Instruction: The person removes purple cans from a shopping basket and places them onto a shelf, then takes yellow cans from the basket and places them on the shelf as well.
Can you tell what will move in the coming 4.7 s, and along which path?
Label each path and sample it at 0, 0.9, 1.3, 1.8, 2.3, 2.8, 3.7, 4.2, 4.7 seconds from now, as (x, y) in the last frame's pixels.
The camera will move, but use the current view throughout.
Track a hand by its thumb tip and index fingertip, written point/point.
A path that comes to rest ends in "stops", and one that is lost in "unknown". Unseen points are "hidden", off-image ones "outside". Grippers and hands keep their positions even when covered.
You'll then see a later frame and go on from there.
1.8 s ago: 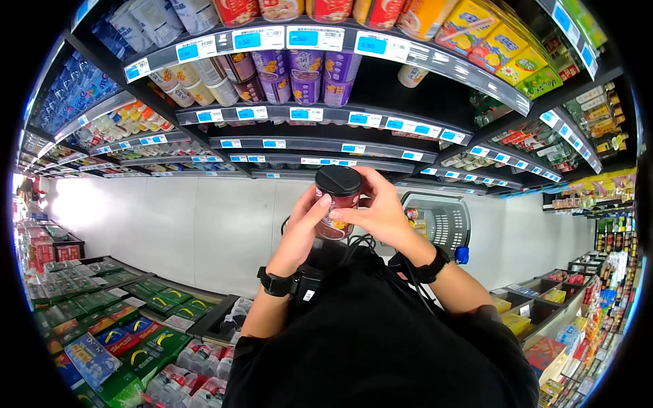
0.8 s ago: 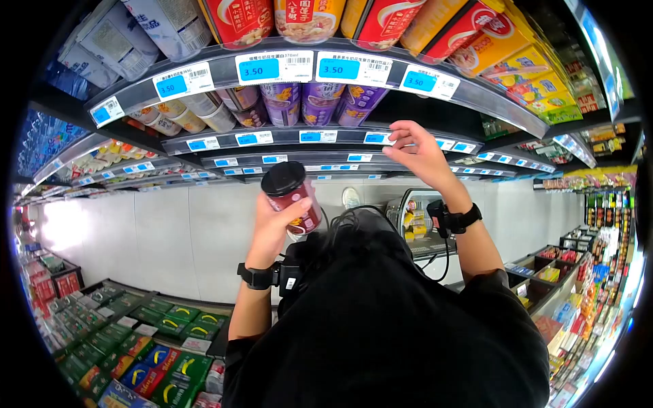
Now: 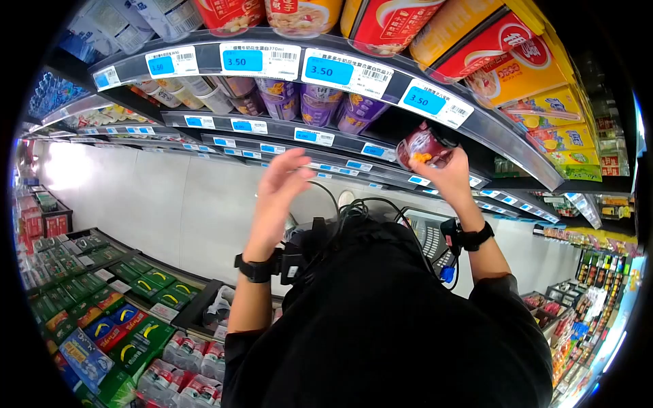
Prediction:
stack of purple cups: (280, 100) (280, 100) (277, 93) (280, 92) (287, 94) (313, 97) (331, 108) stops
stack of purple cups: (318, 106) (318, 106) (318, 106) (318, 106) (325, 103) (353, 108) (369, 117) stops
stack of purple cups: (359, 114) (359, 114) (358, 110) (353, 111) (361, 113) (388, 119) (409, 127) stops
left hand: (310, 174)/(305, 148) (282, 114)/(250, 101) (295, 103)/(256, 93) (294, 103)/(257, 94) (300, 104)/(265, 94) (326, 107)/(290, 93) (342, 112)/(311, 95) stops
right hand: (413, 162)/(428, 139) (410, 92)/(412, 81) (361, 133)/(373, 91) (346, 119)/(353, 99) (354, 118)/(359, 100) (380, 123)/(384, 110) (440, 108)/(439, 94) (433, 94)/(432, 80) (437, 94)/(435, 78)

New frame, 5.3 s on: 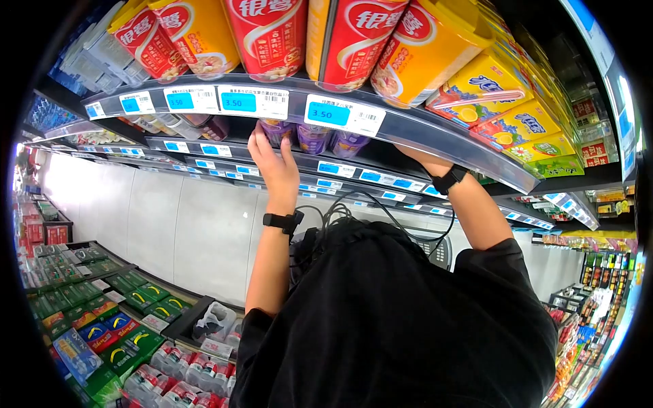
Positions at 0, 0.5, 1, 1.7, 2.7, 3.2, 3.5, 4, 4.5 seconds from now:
maroon cup with black lid: hidden hidden (385, 152) (390, 154) (374, 202) (240, 175) (209, 163) (220, 136) (218, 121)
stack of purple cups: (276, 132) (257, 127) stops
left hand: (284, 136)/(260, 120) (242, 121)/(238, 95) (247, 107)/(246, 99) (253, 111)/(255, 106) (235, 142)/(238, 112) (232, 198)/(210, 155) (218, 183)/(188, 150) (223, 154)/(192, 127) (223, 133)/(190, 111)
right hand: (390, 118)/(390, 100) (398, 135)/(393, 116) (398, 159)/(394, 124) (391, 157)/(401, 134) (376, 221)/(379, 190) (225, 199)/(213, 165) (198, 187)/(188, 157) (230, 192)/(219, 172) (257, 222)/(251, 217)

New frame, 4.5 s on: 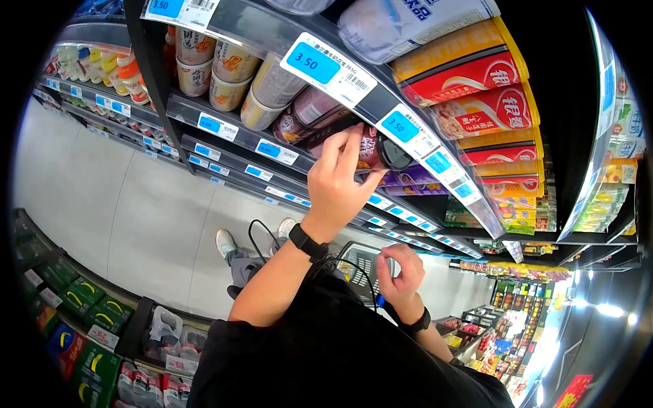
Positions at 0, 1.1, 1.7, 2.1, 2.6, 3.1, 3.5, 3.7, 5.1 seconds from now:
maroon cup with black lid: (375, 149) (369, 133) (361, 141) stops
left hand: (378, 164)/(361, 124) (380, 144)/(362, 120) (299, 163)/(295, 153) (158, 180)/(151, 167) (181, 214)/(179, 206) (199, 206)/(197, 201) unknown
right hand: (382, 254)/(385, 250) (372, 258)/(374, 257) (448, 211)/(444, 198) (443, 186)/(436, 172) (436, 179)/(429, 167) (434, 176)/(426, 163) (433, 173)/(426, 161) (433, 174)/(425, 160) (437, 200)/(425, 188)

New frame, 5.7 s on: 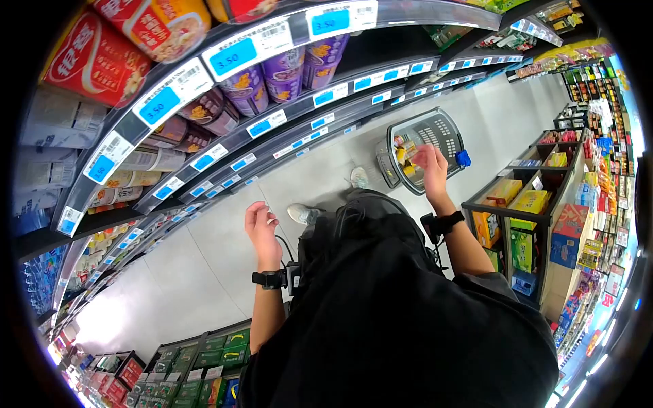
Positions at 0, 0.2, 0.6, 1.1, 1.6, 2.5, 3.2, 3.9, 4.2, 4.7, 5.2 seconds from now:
yellow porridge can: hidden hidden (401, 158) (401, 158) (401, 158) (401, 158) (401, 158) (426, 195) stops
yellow porridge can: hidden hidden (427, 163) (427, 163) (427, 163) (427, 163) (427, 163) (427, 163) (415, 174) (420, 166) (427, 170)
left hand: (264, 206)/(263, 202) (282, 203)/(280, 199) (347, 168)/(345, 165) (423, 149)/(419, 149) (422, 142)/(420, 145) (388, 149)/(390, 148) (403, 162)/(400, 153) (424, 171)/(423, 170) (413, 179)/(409, 175) (417, 168)/(414, 166) (425, 169)/(421, 169)
right hand: (430, 144)/(417, 146) (433, 148)/(421, 152) (474, 147)/(463, 149) (484, 165)/(479, 165) (439, 200)/(436, 202) (423, 193)/(419, 192) stops

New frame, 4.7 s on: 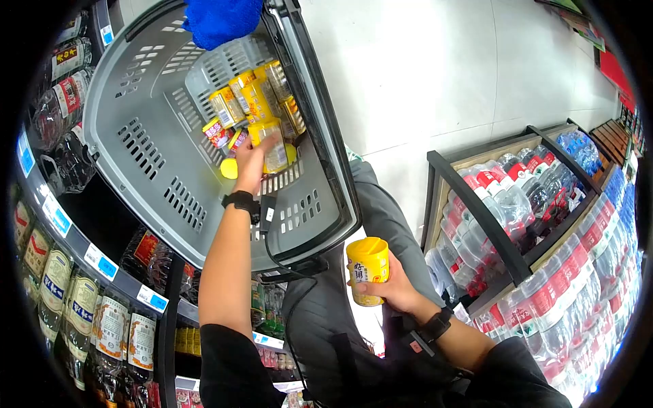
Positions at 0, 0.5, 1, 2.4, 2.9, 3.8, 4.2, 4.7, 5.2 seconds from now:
yellow porridge can: (368, 270) (363, 274) (362, 278) outside outside outside stops
yellow porridge can: (258, 100) (266, 92) hidden outside outside outside outside outside outside
yellow porridge can: (268, 145) (283, 106) (265, 124) outside outside outside outside outside outside
left hand: (276, 135)/(270, 129) (280, 93)/(279, 89) (261, 121)/(260, 112) outside outside outside outside outside outside
right hand: (356, 286)/(358, 250) (353, 291)/(354, 254) (349, 297)/(349, 260) outside outside outside outside outside outside

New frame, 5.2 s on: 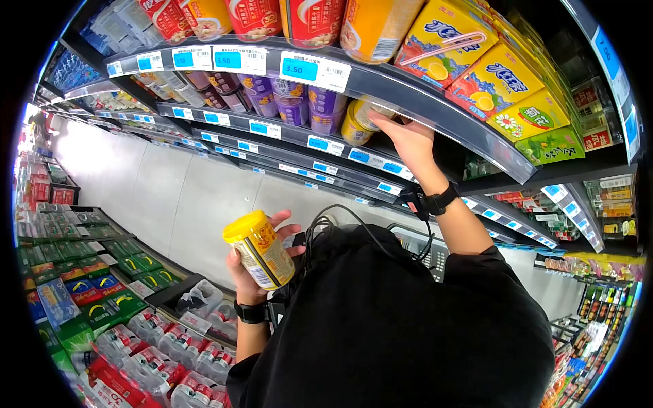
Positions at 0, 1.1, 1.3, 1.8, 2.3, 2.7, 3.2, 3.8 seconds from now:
yellow porridge can: (260, 251) (287, 224) (316, 206) (379, 179) (410, 143) (398, 136) (399, 137) (401, 142)
left hand: (223, 246)/(270, 212) (269, 203)/(297, 197) (318, 188)/(317, 179) (369, 181)/(367, 161) (214, 187)/(221, 171) (202, 220)/(208, 206) (196, 215)/(206, 203) (276, 213)/(287, 211)
right hand: (373, 117)/(381, 97) (388, 151)/(396, 135) (348, 211)/(339, 183) (366, 183)/(374, 154) (402, 145)/(416, 125) (392, 144)/(406, 120) (391, 154)/(426, 127) (395, 307)/(395, 307)

